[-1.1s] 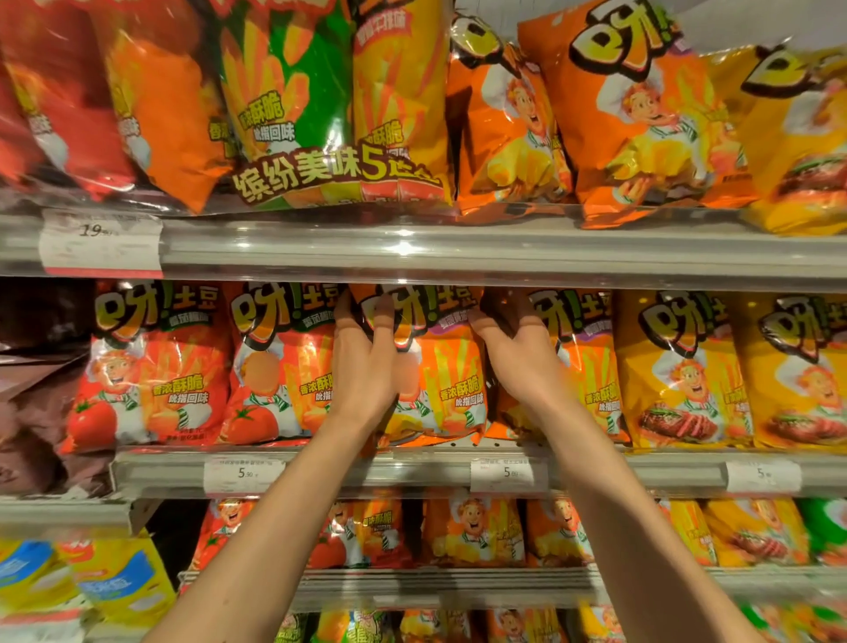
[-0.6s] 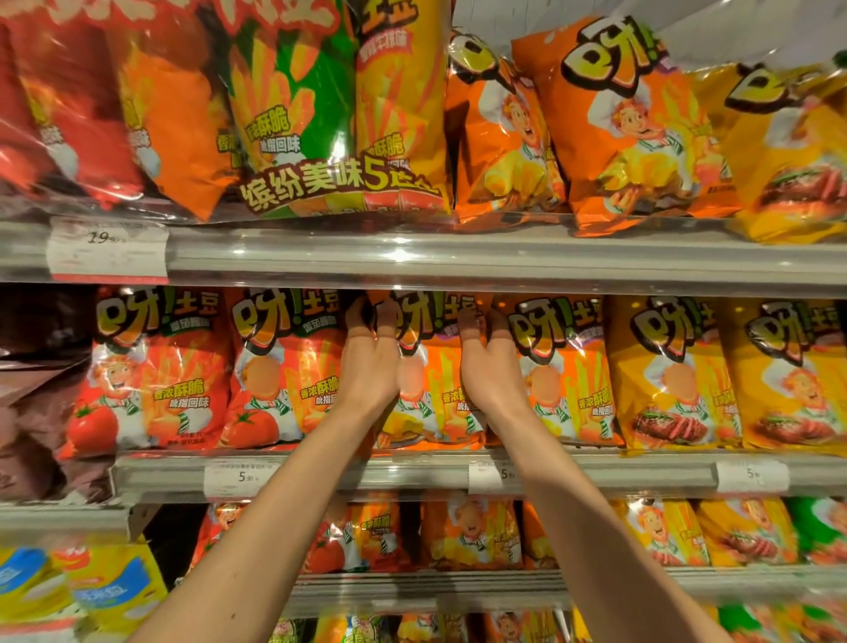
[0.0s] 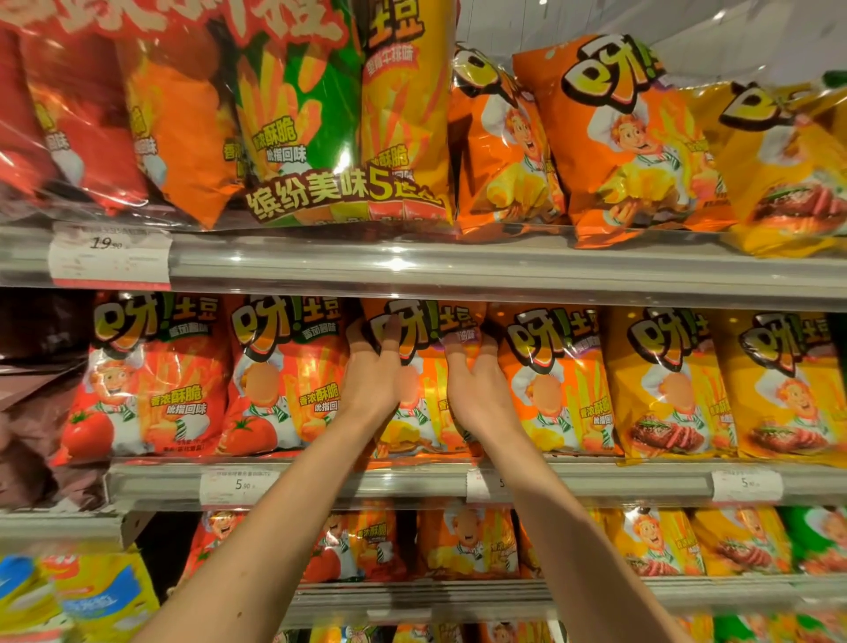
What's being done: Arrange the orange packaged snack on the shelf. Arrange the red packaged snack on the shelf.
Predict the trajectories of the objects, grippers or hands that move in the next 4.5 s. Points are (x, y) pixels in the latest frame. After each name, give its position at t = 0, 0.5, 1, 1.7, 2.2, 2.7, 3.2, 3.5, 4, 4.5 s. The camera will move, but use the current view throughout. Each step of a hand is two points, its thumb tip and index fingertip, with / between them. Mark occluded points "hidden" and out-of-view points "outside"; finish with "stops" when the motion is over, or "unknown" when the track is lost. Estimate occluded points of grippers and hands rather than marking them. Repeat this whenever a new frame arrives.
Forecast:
red tomato potato snack bag: (285, 375) (285, 375) (285, 375) (285, 375) (285, 375) (285, 372) (289, 373) (273, 374) (301, 376) (305, 377)
left hand: (391, 319)/(366, 325) (409, 355)/(375, 316) (479, 373)/(461, 326) (333, 422)/(336, 394) (227, 459)/(233, 434) (264, 363)/(228, 322) (251, 352)/(233, 307) (228, 347)/(183, 310) (274, 327)/(271, 353) (272, 318)/(258, 329)
right hand: (454, 337)/(478, 331) (507, 353)/(515, 325) (511, 368)/(532, 337) (479, 439)/(483, 416) (424, 497)/(419, 486) (317, 385)/(336, 352) (314, 349)/(365, 327) (312, 327)/(341, 326) (325, 327)/(387, 328) (325, 334)/(389, 334)

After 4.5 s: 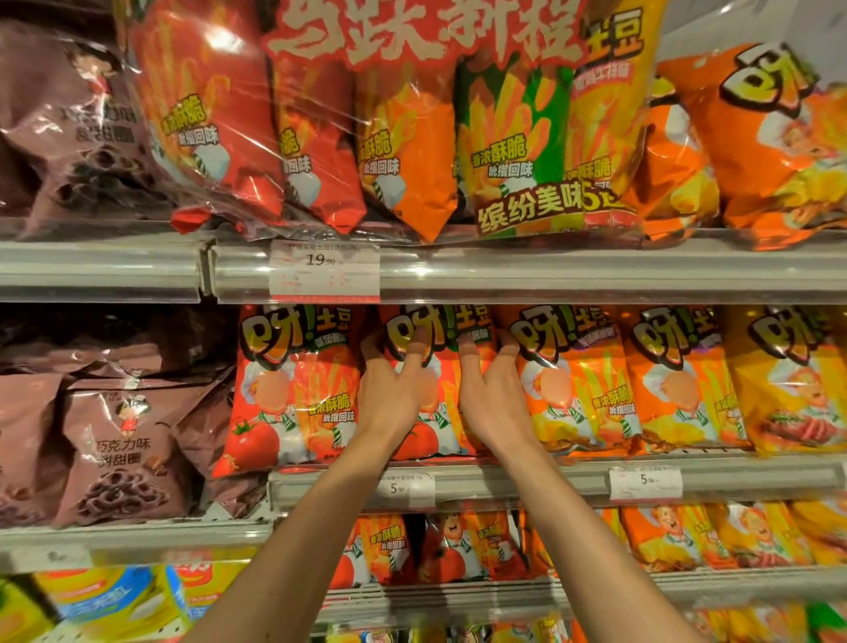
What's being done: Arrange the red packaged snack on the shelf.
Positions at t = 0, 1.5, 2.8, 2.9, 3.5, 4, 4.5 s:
red tomato potato snack bag: (434, 382) (454, 380) (451, 379) (451, 379) (451, 379) (459, 381) (460, 379)
red tomato potato snack bag: (295, 384) (295, 384) (305, 381) (306, 380) (319, 380) (330, 379) (335, 378)
left hand: (424, 326)/(384, 337) (460, 371)/(393, 327) (284, 416)/(262, 366) (285, 409)/(257, 357) (320, 392)/(270, 335) (350, 389)/(305, 336) (355, 392)/(315, 343)
right hand: (467, 340)/(513, 338) (556, 381)/(572, 351) (325, 394)/(366, 355) (323, 391)/(362, 354) (354, 382)/(383, 336) (409, 392)/(458, 341) (420, 385)/(467, 339)

